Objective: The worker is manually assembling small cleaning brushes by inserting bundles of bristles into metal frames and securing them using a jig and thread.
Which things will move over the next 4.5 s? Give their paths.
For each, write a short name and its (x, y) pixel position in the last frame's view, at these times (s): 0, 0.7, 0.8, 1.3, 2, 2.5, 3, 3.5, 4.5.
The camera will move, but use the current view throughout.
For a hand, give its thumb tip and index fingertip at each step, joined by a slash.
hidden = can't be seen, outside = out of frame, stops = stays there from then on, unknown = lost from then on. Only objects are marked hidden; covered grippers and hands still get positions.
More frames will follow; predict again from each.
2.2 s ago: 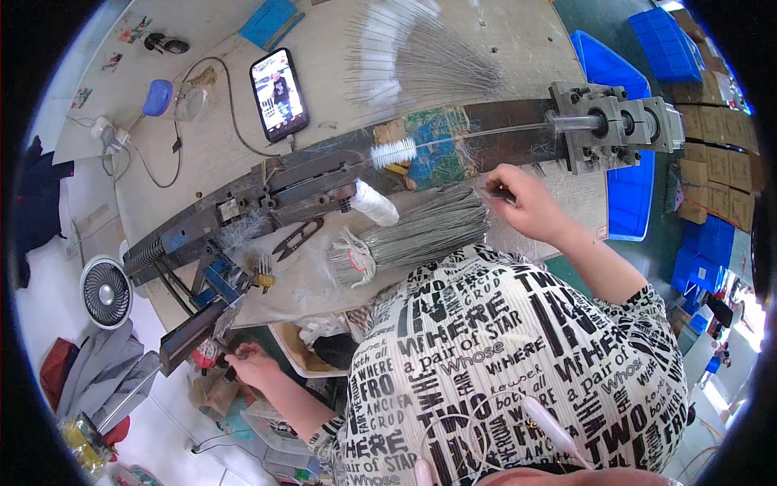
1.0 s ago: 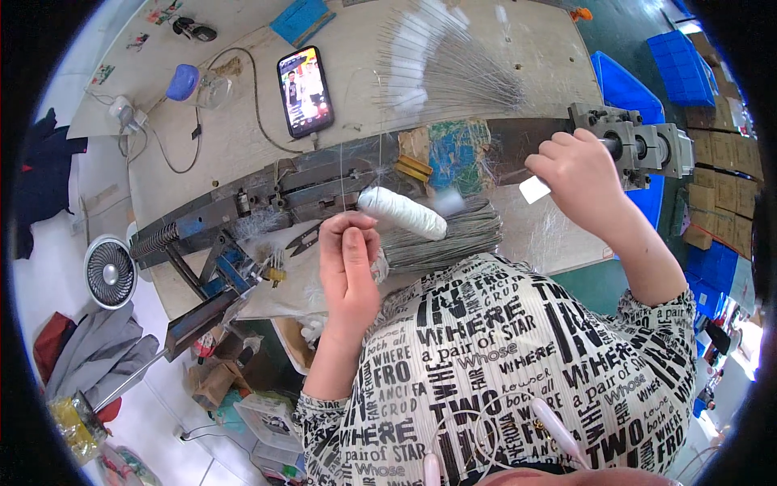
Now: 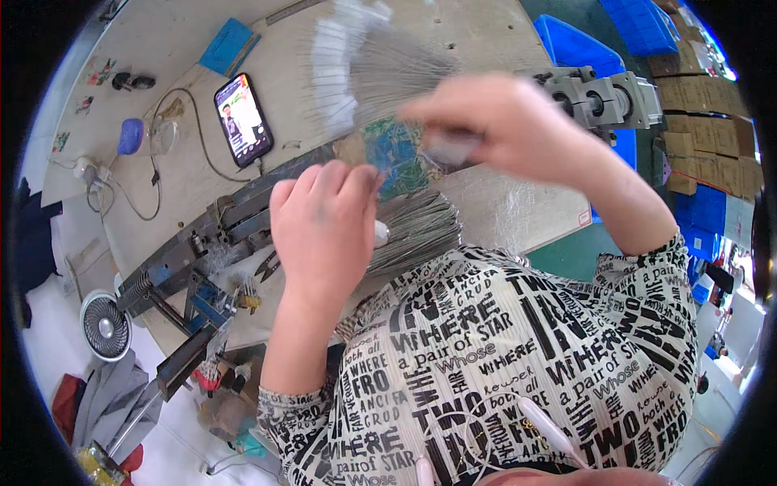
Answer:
white wrapped lever handle: (379, 232) (322, 219) (320, 221) (321, 227) (321, 227) (321, 227) (321, 227) (321, 227) hidden
flat metal blade: (449, 148) (345, 188) (352, 193) (381, 178) (384, 237) (395, 208) (407, 177) (460, 91) hidden
yellow bristle clip: hidden hidden hidden (358, 174) (363, 213) (382, 187) (402, 160) (389, 116) (337, 170)
wire brush stem: (387, 169) (400, 149) (403, 148) (412, 146) stops
white bristle tuft: hidden hidden hidden hidden (338, 254) (336, 263) (325, 260) (429, 132) (338, 174)
left hand: (372, 182)/(367, 177) (357, 216)/(341, 198) (352, 219)/(334, 205) (240, 305)/(251, 295) (334, 269)/(347, 264) (336, 275)/(352, 276) (324, 273)/(340, 270) (433, 155)/(441, 161) (289, 188)/(350, 152)
right hand: (444, 143)/(417, 126) (359, 177)/(330, 173) (361, 175)/(328, 173) (399, 176)/(382, 159) (394, 235)/(385, 214) (388, 230)/(384, 223) (416, 185)/(413, 154) (437, 125)/(411, 100) (403, 170)/(380, 162)

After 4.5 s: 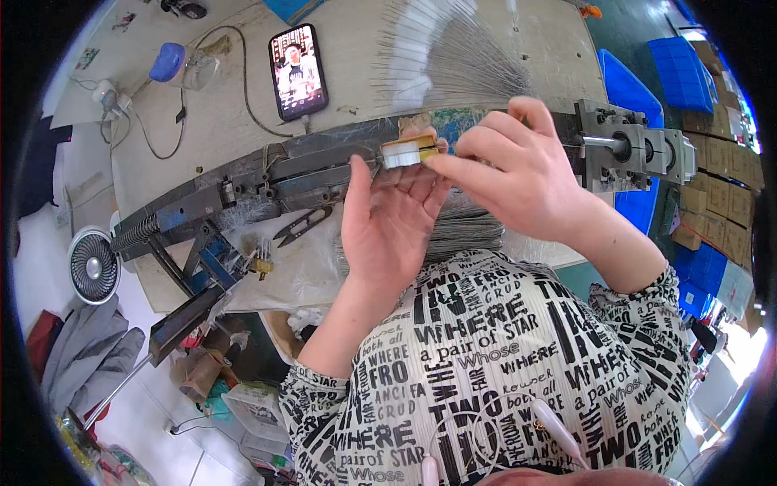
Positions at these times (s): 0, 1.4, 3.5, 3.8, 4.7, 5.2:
white wrapped lever handle: hidden hidden (400, 208) (406, 204) (403, 204) (379, 198)
flat metal blade: hidden (474, 170) (532, 183) (505, 179) (406, 168) (460, 215)
wire brush stem: (447, 145) (447, 145) (477, 158) (454, 88) hidden hidden
wire brush stem: hidden hidden (456, 144) (486, 160) (490, 149) (460, 151)
white bristle tuft: (402, 153) (406, 150) (426, 156) (414, 99) hidden hidden
left hand: (349, 155)/(416, 133) (353, 147)/(414, 133) (375, 227)/(386, 206) (385, 216)/(389, 211) (380, 199)/(377, 184) (318, 231)/(322, 225)
right hand: (472, 165)/(454, 152) (490, 161)/(480, 146) (540, 171)/(537, 160) (524, 95)/(517, 85) (417, 165)/(395, 152) (446, 195)/(416, 177)

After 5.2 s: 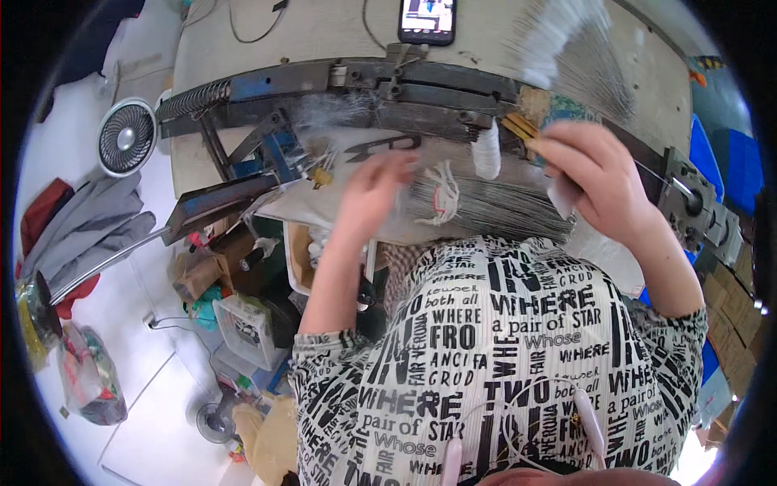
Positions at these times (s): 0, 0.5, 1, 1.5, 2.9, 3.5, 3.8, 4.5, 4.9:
white wrapped lever handle: (487, 151) (487, 151) (487, 151) (487, 151) (487, 151) (487, 151) (487, 151) (487, 151) (506, 162)
flat metal blade: (563, 194) (591, 180) (586, 118) (622, 130) (565, 152) (574, 215) (588, 212) (594, 200) (599, 191)
yellow bristle clip: (520, 126) (556, 188) (549, 106) (540, 114) (536, 111) (545, 128) stops
wire brush stem: (637, 164) (637, 164) (637, 164) (637, 164) (637, 164) (637, 164) (637, 164) (637, 164) (602, 144)
white bristle tuft: hidden (424, 148) (545, 118) (539, 114) (546, 115) (555, 117) (555, 117) (555, 117) (556, 131)
left hand: (402, 159)/(402, 156) (421, 163)/(435, 162) (541, 129)/(551, 140) (497, 88)/(551, 105) (498, 83)/(545, 101) (377, 170)/(400, 152) (233, 235)/(247, 229) (440, 176)/(452, 175) (460, 156)/(482, 148)
right hand: (555, 171)/(539, 142) (578, 173)/(572, 155) (577, 121)/(571, 99) (597, 124)/(593, 104) (588, 146)/(588, 135) (572, 221)/(571, 207) (580, 217)/(584, 202) (598, 187)/(590, 156) (598, 169)/(594, 152)

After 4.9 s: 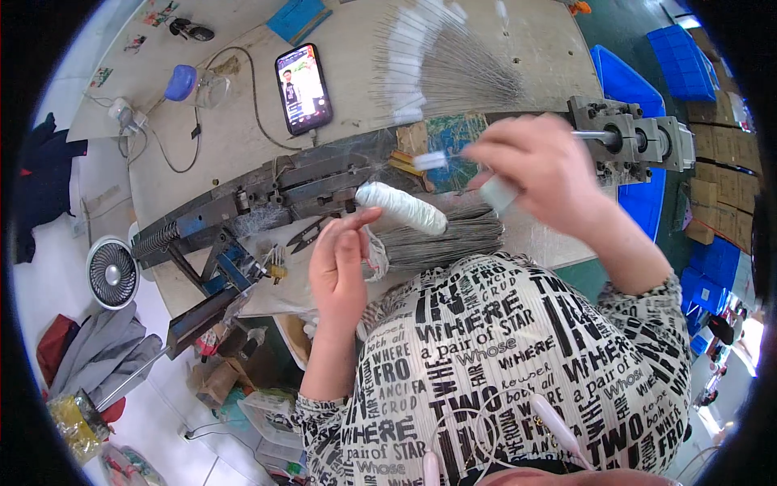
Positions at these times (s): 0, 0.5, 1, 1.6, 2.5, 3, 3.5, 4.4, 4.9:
white wrapped lever handle: (402, 208) (411, 204) (424, 212) (378, 201) stops
flat metal blade: (499, 192) (510, 101) (456, 208) (402, 175) (493, 103) (445, 135) (411, 174) (406, 159) (465, 170)
yellow bristle clip: (406, 164) (406, 164) (406, 164) (421, 149) (447, 125) (412, 153) (406, 154) stops
wire brush stem: (467, 153) (458, 98) hidden hidden hidden hidden hidden hidden hidden
wire brush stem: hidden (459, 164) (489, 160) (469, 147) (475, 146) stops
white bristle tuft: (431, 160) (420, 108) hidden hidden hidden hidden hidden hidden hidden
white bristle tuft: hidden hidden hidden hidden (471, 192) (403, 156) stops
left hand: (343, 230)/(371, 209) (387, 214)/(388, 217) (401, 187)/(398, 180) (411, 204)/(397, 188) (452, 199)/(458, 196) (398, 166)/(424, 168) (353, 160)/(418, 138) (347, 160)/(408, 138) (353, 153)/(410, 137)
right hand: (489, 172)/(479, 158) (519, 97)/(506, 83) (461, 179)/(449, 170) (415, 166)/(392, 157) (480, 133)/(457, 110) (440, 148)/(423, 131) (467, 158)/(447, 147) (462, 157)/(451, 149) (480, 160)/(466, 146)

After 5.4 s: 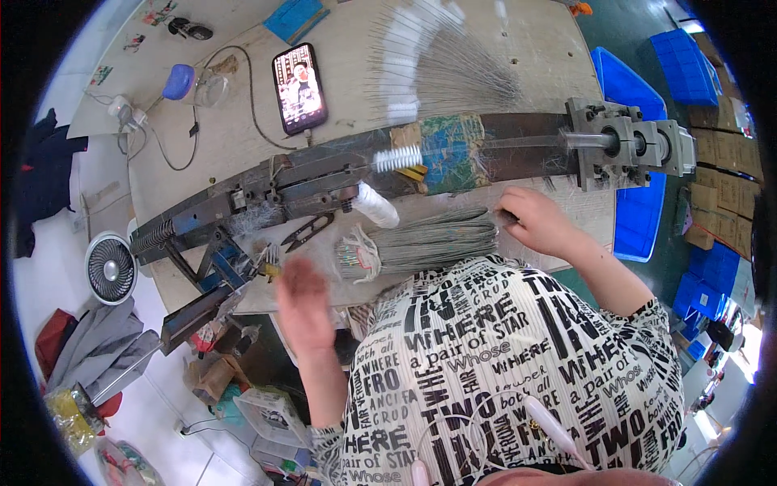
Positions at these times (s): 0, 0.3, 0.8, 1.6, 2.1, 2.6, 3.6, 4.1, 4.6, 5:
white wrapped lever handle: (375, 205) (375, 205) (375, 205) (391, 209) (361, 196) (361, 196) (367, 202) stops
flat metal blade: (506, 217) (501, 213) (620, 194) (522, 177) (549, 72) (428, 201) (398, 173) (431, 163) (453, 97) (446, 96)
yellow bristle clip: (413, 174) (413, 174) (413, 174) (413, 174) (413, 174) hidden hidden (414, 157) (415, 137) (395, 114)
wire brush stem: hidden hidden hidden hidden (496, 179) (472, 162) (458, 146) stops
white bristle tuft: (397, 158) (397, 158) (397, 158) (420, 145) (406, 107) hidden hidden hidden hidden hidden
left hand: (279, 285)/(296, 268) (227, 336)/(238, 327) (353, 267)/(333, 231) (378, 230)/(397, 211) (435, 205)/(429, 199) (392, 190)/(386, 183) (400, 207)/(381, 185) (259, 271)/(271, 266) (463, 164)/(468, 171) (469, 175)/(473, 175)
right hand: (505, 224)/(501, 213) (499, 222)/(500, 212) (546, 209)/(557, 195) (534, 169)/(522, 158) (521, 66)/(503, 41) (447, 185)/(427, 168) (404, 167)/(384, 160) (447, 167)/(428, 147) (452, 140)/(429, 115) (426, 117)/(412, 96)

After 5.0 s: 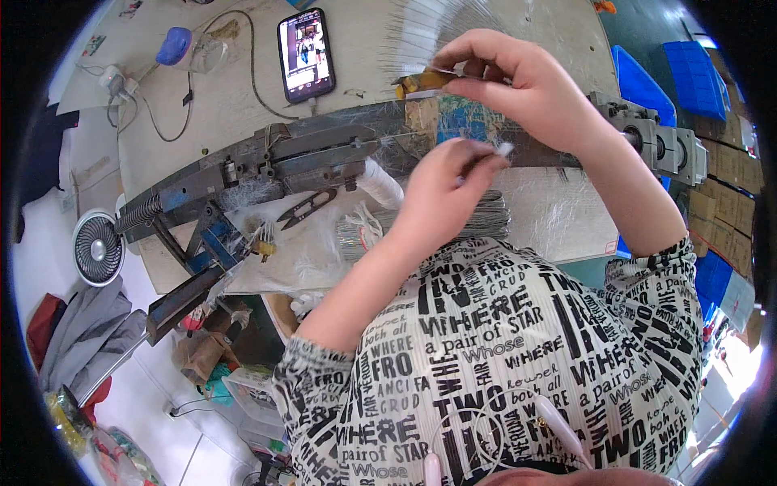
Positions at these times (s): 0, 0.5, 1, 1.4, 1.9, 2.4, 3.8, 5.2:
white wrapped lever handle: (380, 185) (380, 185) (380, 185) (380, 185) (380, 185) (380, 185) (380, 185) (410, 187)
flat metal blade: (476, 70) (451, 113) (423, 121) (436, 132) (451, 144) (464, 154) hidden hidden
yellow bristle clip: (424, 83) (421, 125) (418, 130) (418, 130) (410, 129) (415, 128) (423, 138) (423, 138)
wire brush stem: (474, 128) (474, 128) (474, 128) (474, 128) (474, 128) (474, 128) (474, 128) (472, 72)
white bristle tuft: (504, 149) (414, 132) (404, 134) (411, 125) (417, 128) (443, 123) (452, 126) (426, 79)
left hand: (489, 157)/(492, 158) (407, 141)/(427, 145) (356, 128)/(427, 110) (357, 127)/(431, 111) (350, 129)/(420, 110) (352, 121)/(429, 110) (375, 230)/(364, 197) (384, 207)/(389, 206)
right hand: (453, 91)/(438, 67) (448, 120)/(435, 102) (476, 125)/(462, 108) (491, 134)/(478, 119) (476, 134)/(465, 124) (491, 142)/(477, 123) (572, 216)/(575, 198) (528, 75)/(519, 62)

